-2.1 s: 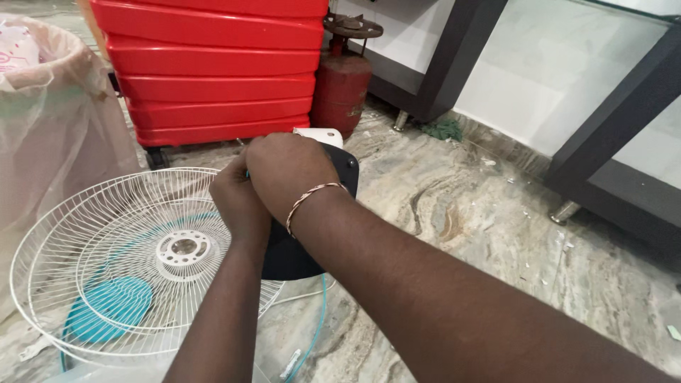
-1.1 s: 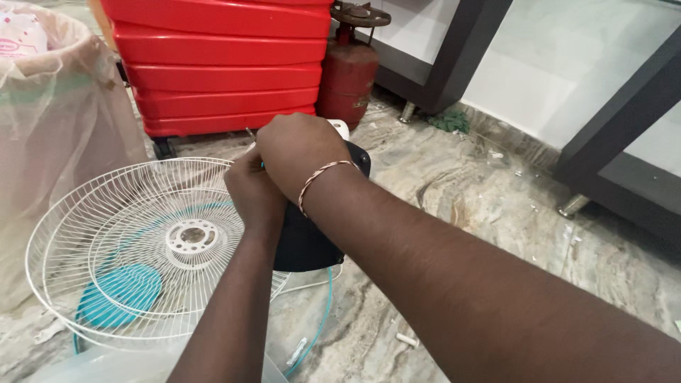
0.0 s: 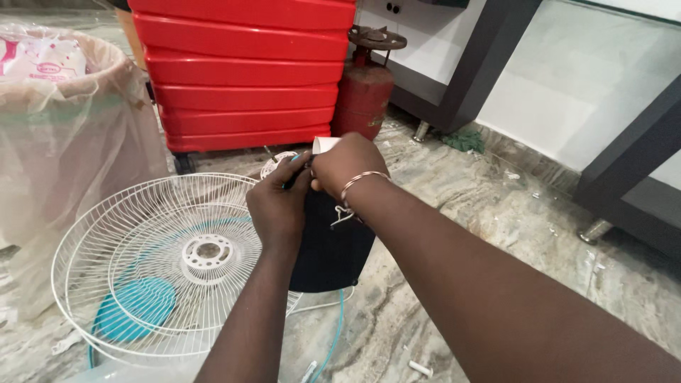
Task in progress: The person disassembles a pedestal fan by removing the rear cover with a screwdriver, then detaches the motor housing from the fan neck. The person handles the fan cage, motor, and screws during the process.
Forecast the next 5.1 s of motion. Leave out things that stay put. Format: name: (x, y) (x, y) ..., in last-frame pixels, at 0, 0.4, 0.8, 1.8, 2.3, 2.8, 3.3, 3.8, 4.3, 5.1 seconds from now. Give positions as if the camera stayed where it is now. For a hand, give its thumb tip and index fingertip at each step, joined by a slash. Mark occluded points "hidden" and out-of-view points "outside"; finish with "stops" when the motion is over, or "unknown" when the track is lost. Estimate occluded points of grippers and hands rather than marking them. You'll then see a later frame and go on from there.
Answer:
teal table fan body with motor and black base plate: (325, 243) (323, 240) (328, 239) (350, 232) (384, 237) (395, 241) (359, 223) (353, 221) (347, 223) (348, 228)
yellow-handled screwdriver: hidden hidden hidden (414, 224) (434, 248) (420, 221) (385, 179) (373, 172) (363, 166) (352, 162)
left hand: (308, 170)/(301, 150) (311, 171)/(304, 150) (313, 172)/(299, 150) (343, 181)/(329, 159) (389, 202)/(381, 182) (390, 206)/(395, 189) (349, 170)/(345, 154) (342, 164)/(338, 149) stops
right hand: (317, 168)/(327, 172) (321, 170)/(324, 160) (327, 178)/(331, 173) (403, 229)/(400, 236) (423, 255)/(414, 249) (422, 234)/(421, 222) (381, 181)/(380, 169) (368, 177)/(368, 166) (363, 173)/(361, 164) (356, 170)/(358, 165)

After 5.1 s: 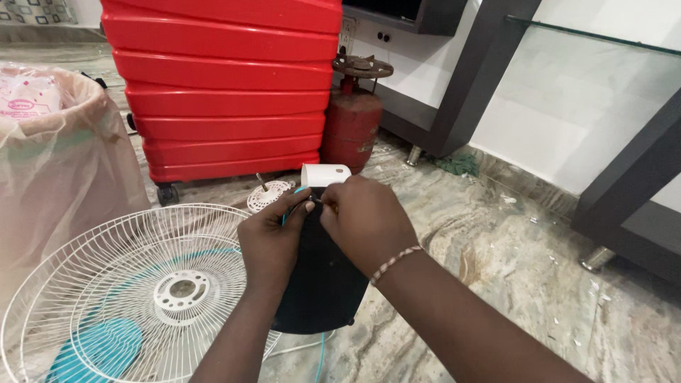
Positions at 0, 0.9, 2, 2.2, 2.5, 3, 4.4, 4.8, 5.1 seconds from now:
teal table fan body with motor and black base plate: (319, 272) (323, 288) (327, 275) (331, 282) (334, 267) (346, 262) (448, 254) stops
yellow-handled screwdriver: (321, 202) hidden (432, 290) (432, 270) (422, 263) (435, 260) (369, 303) (324, 342) (318, 304)
left hand: (309, 206)/(304, 189) (310, 211)/(307, 195) (390, 253)/(390, 237) (403, 263)/(407, 249) (393, 285)/(389, 258) (386, 286)/(371, 263) (369, 306)/(368, 311) (326, 315)/(311, 319) (317, 312)/(306, 314)
right hand: (325, 210)/(328, 205) (319, 213)/(323, 207) (417, 284)/(416, 271) (421, 265)/(419, 256) (409, 266)/(409, 246) (420, 264)/(418, 249) (372, 326)/(369, 309) (360, 329)/(361, 303) (392, 252)/(400, 221)

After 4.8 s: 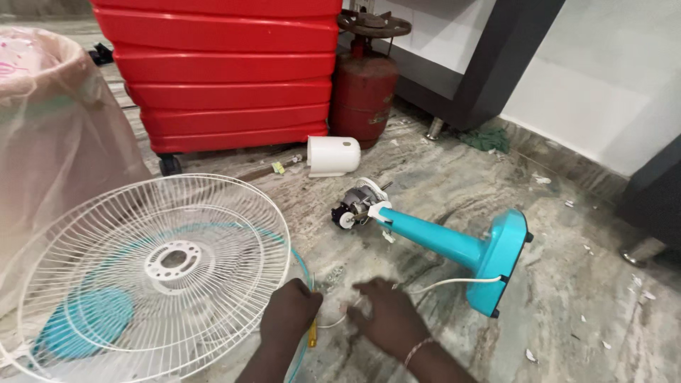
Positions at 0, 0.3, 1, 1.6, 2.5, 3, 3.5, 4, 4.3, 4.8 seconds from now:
teal table fan body with motor and black base plate: (452, 244) (459, 240) (469, 246) (484, 257) (516, 338) (514, 328) (514, 329) (514, 334) (507, 334) (492, 307)
yellow-handled screwdriver: (313, 324) (309, 284) (307, 303) (305, 321) stops
white plastic motor cover: (333, 155) (333, 155) (333, 155) (341, 169) (325, 277) (380, 319) (391, 357) (350, 343) (342, 285) (343, 242)
left hand: (319, 296)/(305, 299) (310, 292)/(299, 293) (334, 174)/(318, 164) (333, 175)/(330, 168) (362, 276)/(356, 253) (357, 310)/(362, 250) (365, 379)/(386, 317) (352, 363)/(328, 297) (348, 310)/(312, 261) (365, 280)/(309, 236)
right hand: (351, 314)/(356, 287) (395, 234)/(406, 199) (394, 243)/(409, 217) (403, 245)/(415, 229) (411, 311)/(427, 291) (414, 303)/(429, 289) (414, 307)/(429, 290) (415, 306)/(434, 290) (416, 296)/(432, 279) (432, 256)/(461, 233)

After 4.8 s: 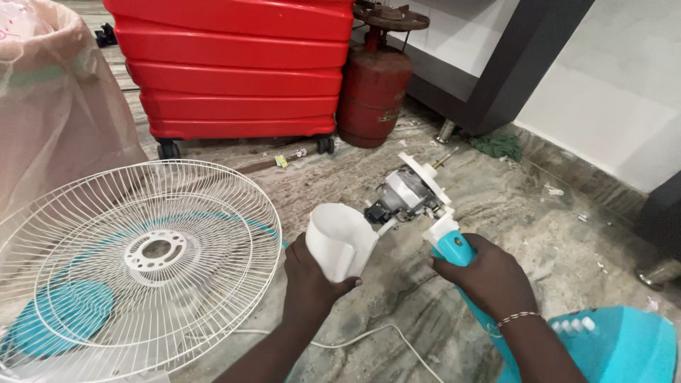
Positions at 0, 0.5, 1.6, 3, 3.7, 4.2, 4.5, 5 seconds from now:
teal table fan body with motor and black base plate: (493, 322) (525, 320) (507, 328) (517, 329) (474, 341) (488, 333) (495, 346) (516, 331)
white plastic motor cover: (340, 243) (341, 245) (360, 276) (365, 259) (361, 268) (372, 263) (371, 275) hidden
left hand: (361, 284)/(306, 234) (369, 281)/(306, 237) (368, 261)/(334, 221) (372, 230)/(321, 168) (376, 245)/(336, 161) (362, 256)/(326, 182) (381, 263)/(344, 183) (402, 285)/(373, 179)
right hand: (432, 263)/(464, 241) (408, 266)/(430, 239) (408, 288)/(432, 246) (415, 279)/(428, 228) (401, 290)/(412, 262) (400, 309)/(411, 278) (403, 312)/(427, 261) (386, 267)/(420, 196)

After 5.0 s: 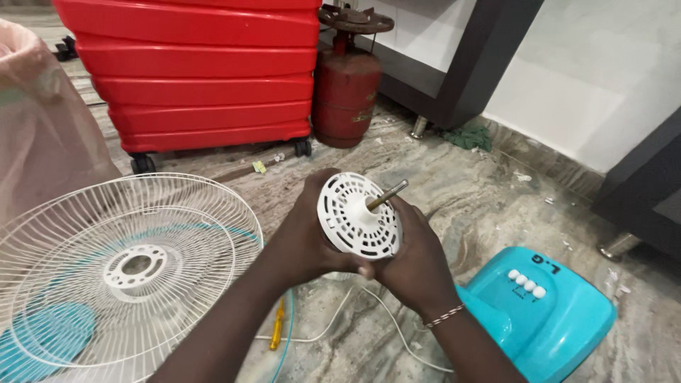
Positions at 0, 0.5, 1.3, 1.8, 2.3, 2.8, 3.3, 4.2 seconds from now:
teal table fan body with motor and black base plate: (473, 311) (478, 336) (478, 284) (497, 308) (478, 311) (515, 334) (515, 339) (507, 339)
white plastic motor cover: hidden hidden (389, 194) (399, 223) (311, 212) (368, 242) (373, 265) (364, 273)
left hand: (367, 276)/(336, 176) (313, 229)/(325, 203) (399, 217)/(385, 169) (383, 239)/(378, 202) (357, 235)/(354, 216) (366, 261)/(376, 238) (373, 268)/(365, 248) (381, 281)/(361, 221)
right hand: (352, 260)/(381, 189) (343, 260)/(394, 202) (436, 210)/(474, 184) (453, 209)/(487, 192) (421, 214)/(471, 186) (412, 224)/(451, 186) (383, 242)/(422, 205) (368, 274)/(397, 227)

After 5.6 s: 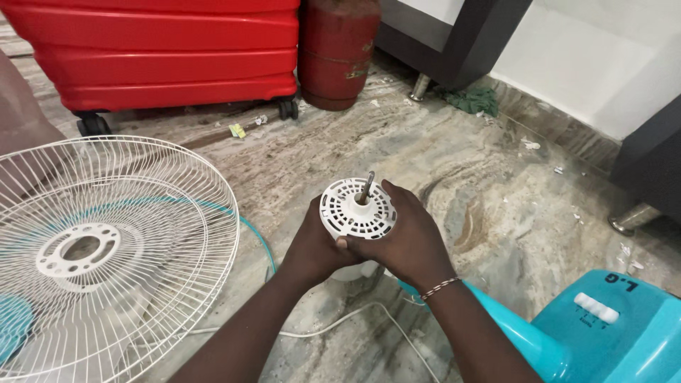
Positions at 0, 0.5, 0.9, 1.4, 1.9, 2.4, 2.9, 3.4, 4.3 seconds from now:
teal table fan body with motor and black base plate: (492, 317) (491, 315) (457, 316) (479, 307) (477, 309) (478, 305) (474, 307) (469, 286) (459, 288)
white plastic motor cover: (354, 266) (346, 266) (336, 257) (322, 257) (319, 258) (322, 251) (314, 256) (313, 271) (312, 270)
left hand: (374, 255)/(341, 191) (361, 254)/(328, 196) (354, 256)/(316, 202) (339, 251)/(301, 203) (335, 250)/(299, 198) (346, 223)/(310, 167) (355, 221)/(326, 183) (345, 234)/(310, 192) (301, 197)/(317, 205)
right hand: (342, 247)/(388, 184) (336, 248)/(381, 182) (367, 268)/(386, 205) (338, 260)/(359, 209) (342, 260)/(346, 222) (343, 254)/(359, 202) (334, 258)/(357, 203) (343, 238)/(337, 194) (343, 199)/(339, 209)

